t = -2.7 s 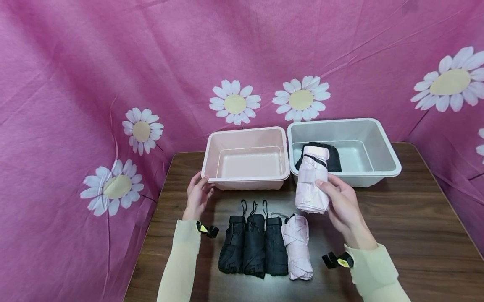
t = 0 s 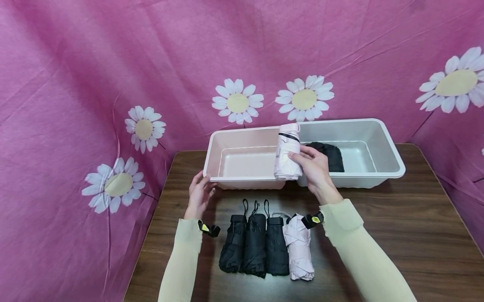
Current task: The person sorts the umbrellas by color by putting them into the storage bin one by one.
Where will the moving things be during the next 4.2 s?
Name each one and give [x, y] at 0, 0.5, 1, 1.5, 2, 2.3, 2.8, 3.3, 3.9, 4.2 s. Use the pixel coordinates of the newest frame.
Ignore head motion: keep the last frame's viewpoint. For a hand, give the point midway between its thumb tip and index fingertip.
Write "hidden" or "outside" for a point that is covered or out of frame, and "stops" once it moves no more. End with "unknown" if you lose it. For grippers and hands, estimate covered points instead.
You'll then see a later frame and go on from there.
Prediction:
pink folded umbrella with black band: [288, 152] [284, 151] [265, 164] stops
right hand: [298, 150] [294, 148] [297, 145] [310, 147] [317, 161] [320, 178] [313, 215] [311, 243] [309, 247] [310, 247]

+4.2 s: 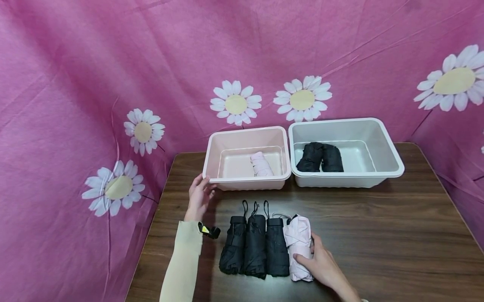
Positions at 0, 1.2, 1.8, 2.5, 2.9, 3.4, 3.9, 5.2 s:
loosely folded pink umbrella: [299, 247] [304, 222] [306, 197] [302, 165] [302, 153] [296, 146] [285, 147] [260, 149]
right hand: [309, 247] [317, 224] [317, 199] [313, 171] [312, 158] [304, 152] [295, 150] [268, 150]

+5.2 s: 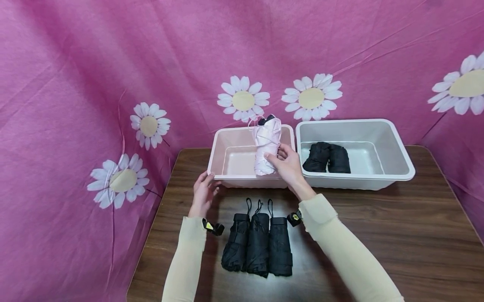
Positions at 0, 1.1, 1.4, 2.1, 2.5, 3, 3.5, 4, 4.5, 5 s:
loosely folded pink umbrella: [267, 147] [240, 161] stops
right hand: [275, 149] [275, 151] [283, 149] [307, 154] [301, 182] [290, 231] [287, 244] [288, 250] [294, 251] [298, 250]

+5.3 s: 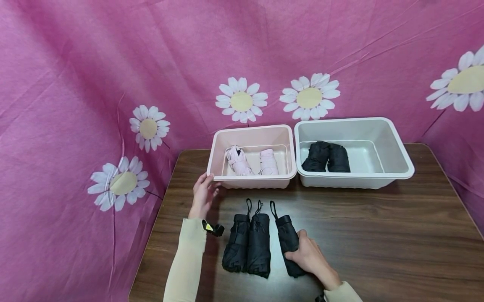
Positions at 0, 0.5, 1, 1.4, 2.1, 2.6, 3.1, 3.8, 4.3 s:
black folded umbrella: [290, 246] [293, 242] [291, 236] [293, 230] [296, 221] [301, 214] [311, 202] [336, 182] [356, 169]
right hand: [298, 249] [299, 246] [297, 238] [297, 230] [303, 221] [309, 215] [320, 205] [345, 186] [362, 173]

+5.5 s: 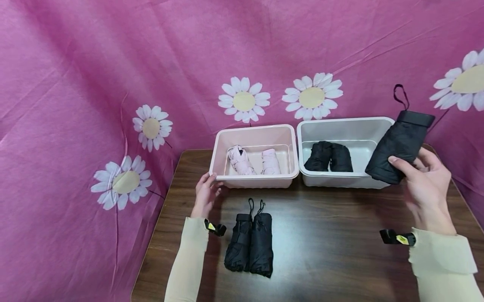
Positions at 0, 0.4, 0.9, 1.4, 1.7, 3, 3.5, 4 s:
black folded umbrella: [400, 148] [399, 146] [392, 146] [390, 144] [386, 144] [367, 158] stops
right hand: [406, 153] [408, 150] [402, 147] [401, 143] [398, 142] [385, 141] [341, 164] [280, 221]

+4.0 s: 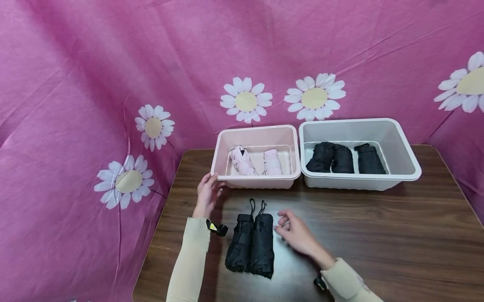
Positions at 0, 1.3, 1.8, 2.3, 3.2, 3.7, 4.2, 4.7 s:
black folded umbrella: [262, 245] [274, 241] [280, 241] [280, 244] [282, 246] [281, 243] [283, 234] [293, 223]
right hand: [282, 222] [281, 237] [287, 244] [287, 249] [290, 250] [288, 247] [287, 238] [297, 226]

